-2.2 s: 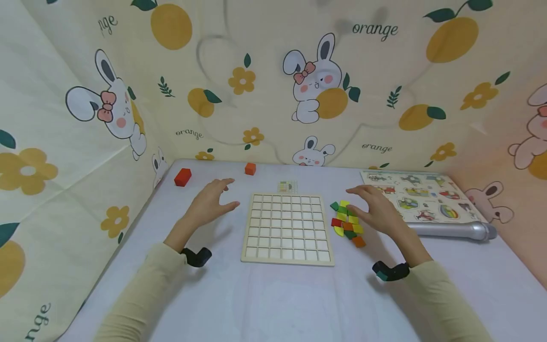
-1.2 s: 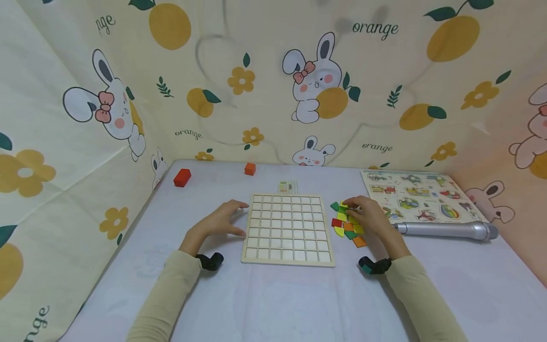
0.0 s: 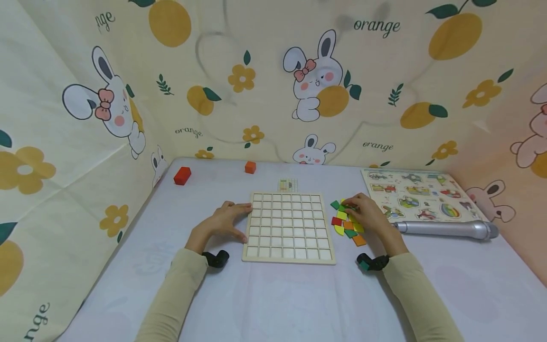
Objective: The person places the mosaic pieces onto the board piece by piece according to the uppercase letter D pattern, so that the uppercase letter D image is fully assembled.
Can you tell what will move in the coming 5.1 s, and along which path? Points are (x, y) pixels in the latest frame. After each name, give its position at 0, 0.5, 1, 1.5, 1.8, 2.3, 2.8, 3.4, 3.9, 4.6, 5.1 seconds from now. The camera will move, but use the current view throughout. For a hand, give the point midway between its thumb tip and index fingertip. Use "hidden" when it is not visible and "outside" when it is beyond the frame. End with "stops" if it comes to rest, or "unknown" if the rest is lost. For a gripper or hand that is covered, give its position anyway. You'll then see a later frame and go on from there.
light green square tile: (342, 208) (342, 208) (342, 207) (327, 201) (311, 199) (284, 201) (269, 204) stops
right hand: (349, 207) (348, 209) (347, 208) (332, 202) (316, 199) (289, 201) (273, 204) (272, 205) (281, 197) (332, 196) (354, 206)

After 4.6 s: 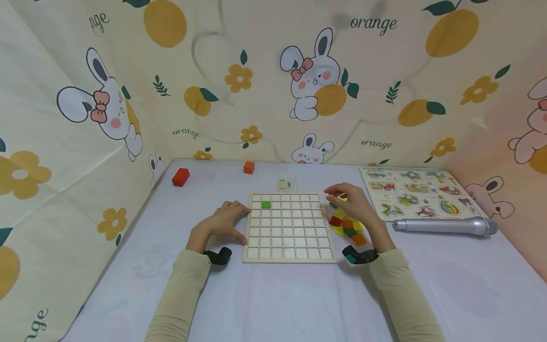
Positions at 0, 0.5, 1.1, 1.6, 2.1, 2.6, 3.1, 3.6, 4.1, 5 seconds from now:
light green square tile: (352, 210) (352, 210) (351, 208) (345, 203) (307, 198) (282, 202) (276, 205) stops
right hand: (331, 195) (353, 205) (352, 207) (348, 203) (310, 199) (286, 202) (279, 205) (279, 205) (290, 198) (344, 212)

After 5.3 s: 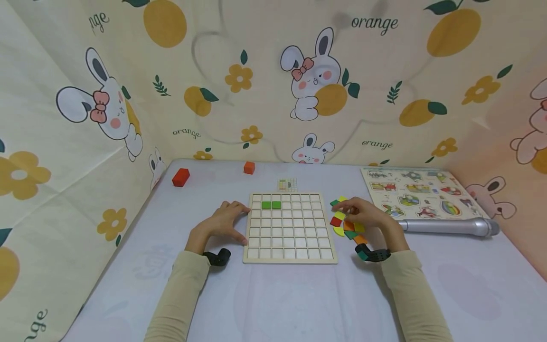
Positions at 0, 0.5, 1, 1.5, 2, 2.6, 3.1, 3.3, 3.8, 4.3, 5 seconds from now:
yellow mosaic tile: (339, 215) (339, 211) (311, 196) (287, 202) stops
dark green quarter-circle tile: (334, 203) (334, 203) (334, 203) (334, 203) (334, 203) (334, 203) (334, 203) (334, 203) (334, 203) (331, 199) (300, 211)
right hand: (345, 215) (344, 211) (315, 196) (291, 203) (291, 204) (291, 204) (311, 195) (330, 193) (340, 204) (334, 200) (303, 210)

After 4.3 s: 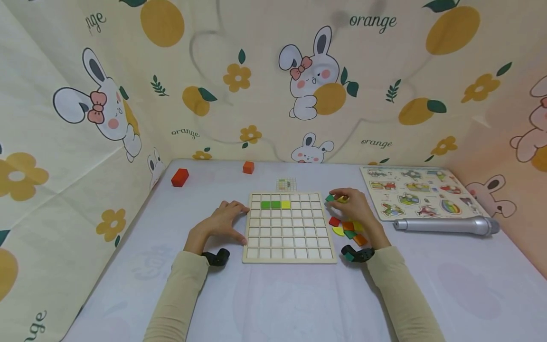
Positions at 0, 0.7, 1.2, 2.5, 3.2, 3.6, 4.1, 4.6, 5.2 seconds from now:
dark green quarter-circle tile: (330, 199) (299, 211) stops
red square tile: (334, 221) (334, 221) (334, 221) (334, 221) (336, 219) (326, 214) (299, 218) stops
right hand: (334, 199) (303, 210) (301, 212) (334, 215) (339, 220) (329, 215) (302, 219) (302, 223) (317, 208)

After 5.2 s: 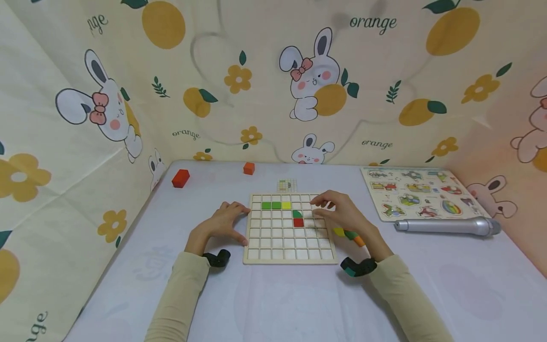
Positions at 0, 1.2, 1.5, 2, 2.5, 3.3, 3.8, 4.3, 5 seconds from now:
dark green quarter-circle tile: (350, 235) (349, 234) (350, 232) (339, 227) (307, 232) (298, 232) stops
right hand: (318, 209) (351, 234) (354, 234) (342, 226) (312, 230) (306, 231) stops

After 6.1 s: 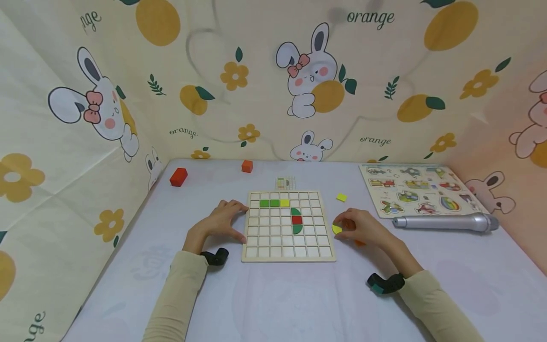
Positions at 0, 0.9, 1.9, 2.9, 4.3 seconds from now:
yellow quarter-circle tile: (337, 229) (337, 225) (287, 240) stops
right hand: (340, 231) (339, 228) (291, 241) (312, 221) (354, 226)

